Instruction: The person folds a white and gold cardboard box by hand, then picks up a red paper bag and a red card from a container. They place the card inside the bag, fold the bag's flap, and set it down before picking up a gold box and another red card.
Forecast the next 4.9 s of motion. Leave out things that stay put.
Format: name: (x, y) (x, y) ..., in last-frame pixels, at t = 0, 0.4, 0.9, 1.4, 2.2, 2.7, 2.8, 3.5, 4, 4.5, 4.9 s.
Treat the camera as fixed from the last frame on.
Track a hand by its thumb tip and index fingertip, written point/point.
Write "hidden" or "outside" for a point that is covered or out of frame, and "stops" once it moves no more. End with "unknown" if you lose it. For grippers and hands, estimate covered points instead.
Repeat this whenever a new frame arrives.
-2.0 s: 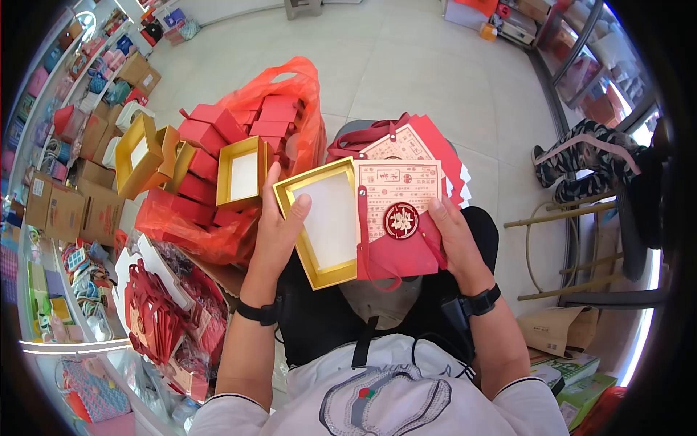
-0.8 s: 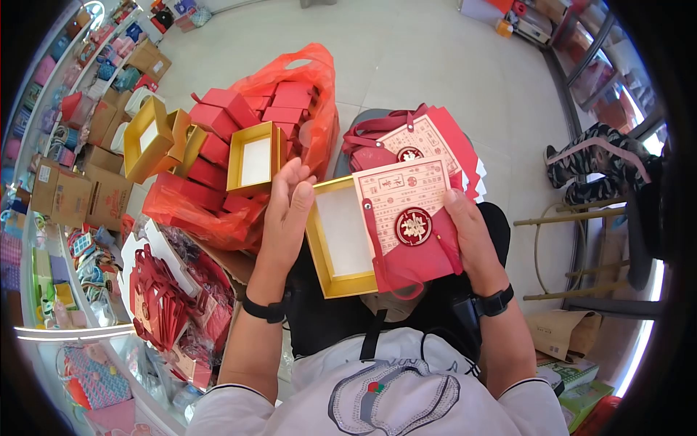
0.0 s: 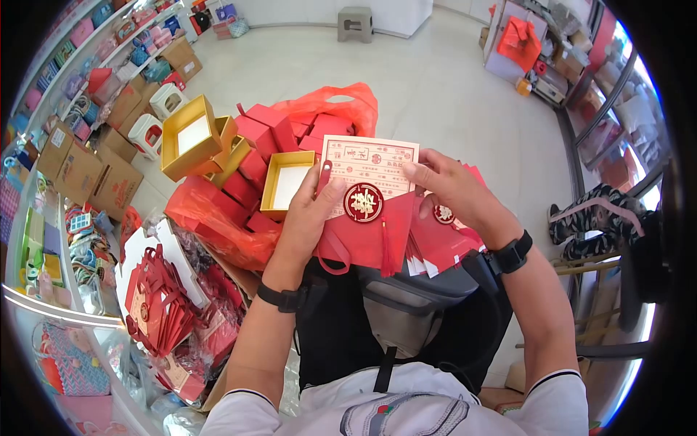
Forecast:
red gift bag sleeve with emblem: (367, 203) (361, 150) (332, 124) (297, 100) (278, 106) (279, 112) stops
red gift bag sleeve with emblem: (444, 223) (444, 223) (444, 223) (444, 223) (444, 223) (444, 223) (444, 223) (442, 215) (455, 200) (446, 213) (451, 215)
left hand: (339, 177)/(343, 159) (297, 160)/(302, 149) (291, 122)/(314, 127) (280, 192)/(279, 185) (264, 208)/(257, 197) (274, 217)/(273, 201) (279, 212)/(275, 195) (407, 204)/(399, 194) (417, 189)/(415, 199) (396, 216)/(404, 224) (400, 223)/(409, 229)
right hand: (405, 165)/(404, 163) (389, 114)/(381, 126) (347, 153)/(320, 120) (292, 98)/(305, 85) (273, 106)/(292, 100) (301, 95)/(312, 104) (337, 96)/(338, 109) (458, 258)/(475, 230) (498, 246)/(509, 226) (489, 243)/(474, 227) (491, 249)/(471, 232)

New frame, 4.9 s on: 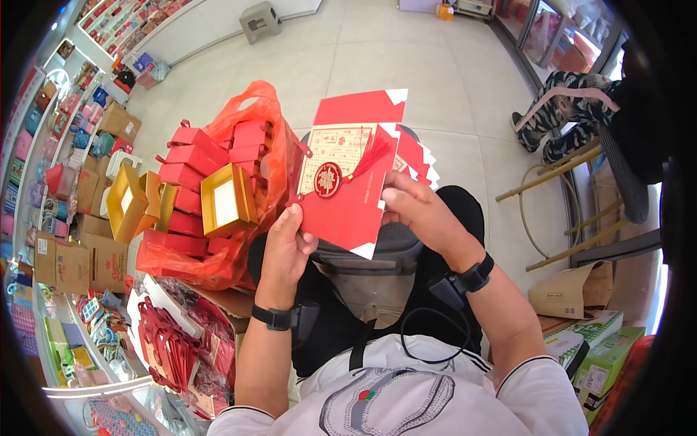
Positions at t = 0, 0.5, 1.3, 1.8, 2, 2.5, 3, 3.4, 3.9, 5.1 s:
red gift bag sleeve with emblem: (346, 172) (352, 180) (354, 177) (355, 201) (363, 192) (337, 197) (338, 187) (345, 196) (357, 203) (370, 208)
left hand: (294, 203)/(310, 204) (295, 208)/(308, 215) (341, 244)/(281, 187) (355, 234)/(281, 166) (360, 225)/(305, 162) (290, 200)/(295, 184) (289, 201)/(291, 179) (285, 207)/(281, 171) (318, 195)/(300, 174) (369, 198)/(355, 207)
right hand: (382, 194)/(362, 183) (390, 190)/(381, 160) (420, 166)/(424, 163) (408, 185)/(414, 182) (409, 178)/(432, 182) (392, 197)/(387, 170) (392, 180)/(392, 151) (399, 176)/(395, 139) (410, 177)/(398, 160) (397, 195)/(391, 172)

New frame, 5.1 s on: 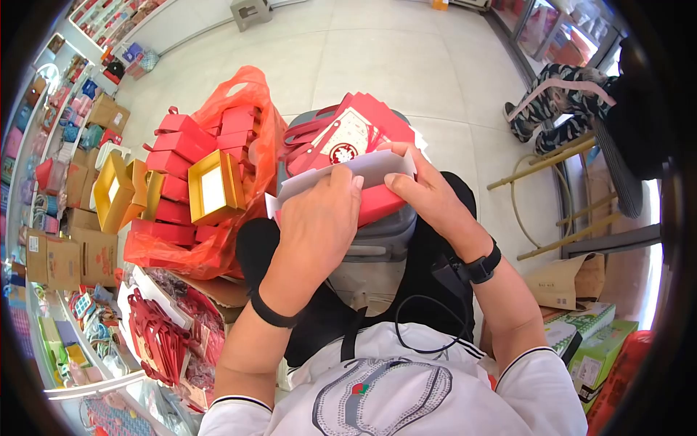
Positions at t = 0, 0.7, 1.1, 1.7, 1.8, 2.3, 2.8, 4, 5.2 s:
red gift bag sleeve with emblem: (359, 191) (349, 194) (343, 195) (342, 198) (342, 199) (341, 199) (340, 200) (354, 182) (361, 163)
left hand: (359, 180)/(344, 190) (310, 201)/(298, 176) (296, 206)/(274, 164) (290, 195)/(290, 167) (289, 202)/(296, 177) (302, 204)/(303, 189) (308, 207)/(299, 181) (300, 197)/(286, 172) (189, 202)/(177, 202)
right hand: (388, 177)/(382, 154) (381, 171)/(373, 157) (382, 176)/(371, 161) (379, 166)/(367, 149) (384, 163)/(370, 157) (380, 181)/(370, 170) (380, 176)/(370, 169) (390, 146)/(366, 142) (397, 138)/(372, 135)

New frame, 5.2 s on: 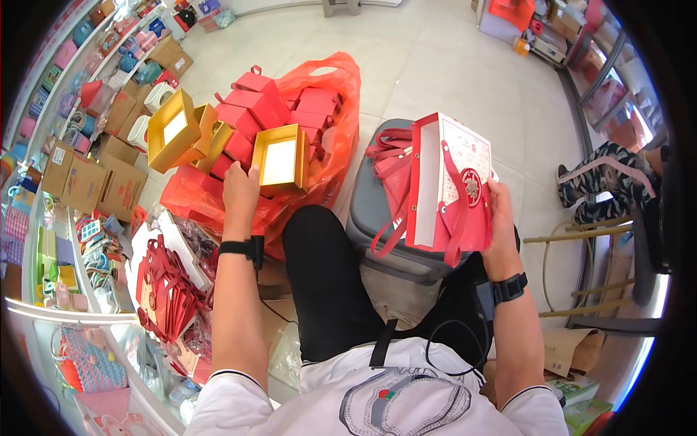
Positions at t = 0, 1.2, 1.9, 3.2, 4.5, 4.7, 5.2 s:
red gift bag sleeve with emblem: (452, 187) (452, 194) (445, 218) (429, 215) (309, 79) (304, 63) (272, 72)
gold and white box tray: (280, 160) (367, 164) (371, 220) (376, 214) hidden hidden hidden
left hand: (254, 166)/(239, 162) (342, 196)/(328, 163) (355, 179)/(352, 168) (376, 194)/(380, 167) (242, 133)/(269, 131) (253, 160)/(273, 158) (256, 193)/(271, 189)
right hand: (492, 176)/(468, 165) (495, 188)/(475, 176) (485, 204)/(469, 190) (474, 195)/(459, 183) (328, 92)/(335, 66) (311, 60)/(327, 54) (272, 76)/(284, 66)

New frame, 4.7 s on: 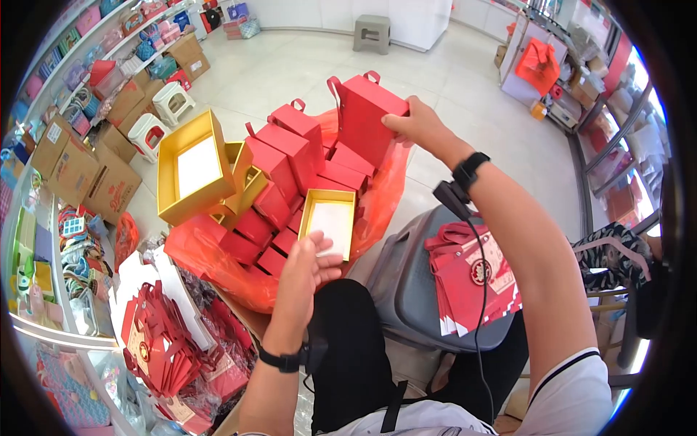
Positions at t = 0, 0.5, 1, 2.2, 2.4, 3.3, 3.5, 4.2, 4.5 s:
red gift bag sleeve with emblem: (368, 118) (316, 112) (310, 110) (353, 132) stops
red gift bag sleeve with emblem: (474, 275) (474, 275) (474, 275) (484, 278) (486, 279) (501, 302) (500, 308) (511, 327) (506, 344)
left hand: (304, 239)/(322, 234) (295, 271)/(308, 264) (291, 270)/(304, 265) (448, 280)/(441, 258) (449, 274)/(436, 262) (446, 286)/(441, 296) (449, 299)/(442, 311) (488, 332)/(480, 312) (493, 320)/(490, 304)
right hand: (384, 120)/(398, 115) (320, 120)/(332, 109) (307, 116)/(326, 105) (478, 325)/(492, 299) (481, 325)/(494, 301) (552, 315)/(547, 287) (545, 312)/(536, 292) (529, 342)/(528, 327) (524, 346)/(515, 336)

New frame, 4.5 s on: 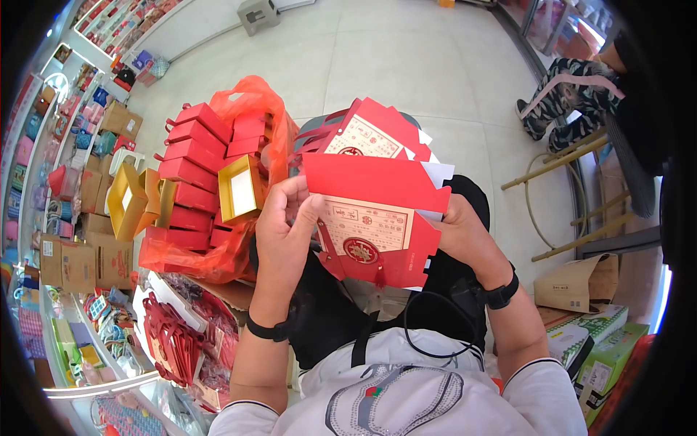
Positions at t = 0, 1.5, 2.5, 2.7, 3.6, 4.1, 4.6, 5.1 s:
red gift bag sleeve with emblem: (376, 218) (338, 204) (348, 156) (337, 165) (340, 190) (349, 192) (348, 195) (351, 200)
left hand: (315, 196)/(311, 183) (273, 190)/(280, 198) (388, 241)/(341, 184) (301, 206)/(301, 188) (284, 187)/(285, 170) (300, 189)/(295, 171) (283, 192)/(296, 163) (303, 199)/(301, 172)
right hand: (406, 214)/(396, 207) (430, 200)/(392, 195) (356, 244)/(353, 196) (404, 181)/(421, 129) (415, 154)/(392, 131) (387, 179)/(382, 151) (391, 172)/(380, 160) (391, 185)/(379, 168)

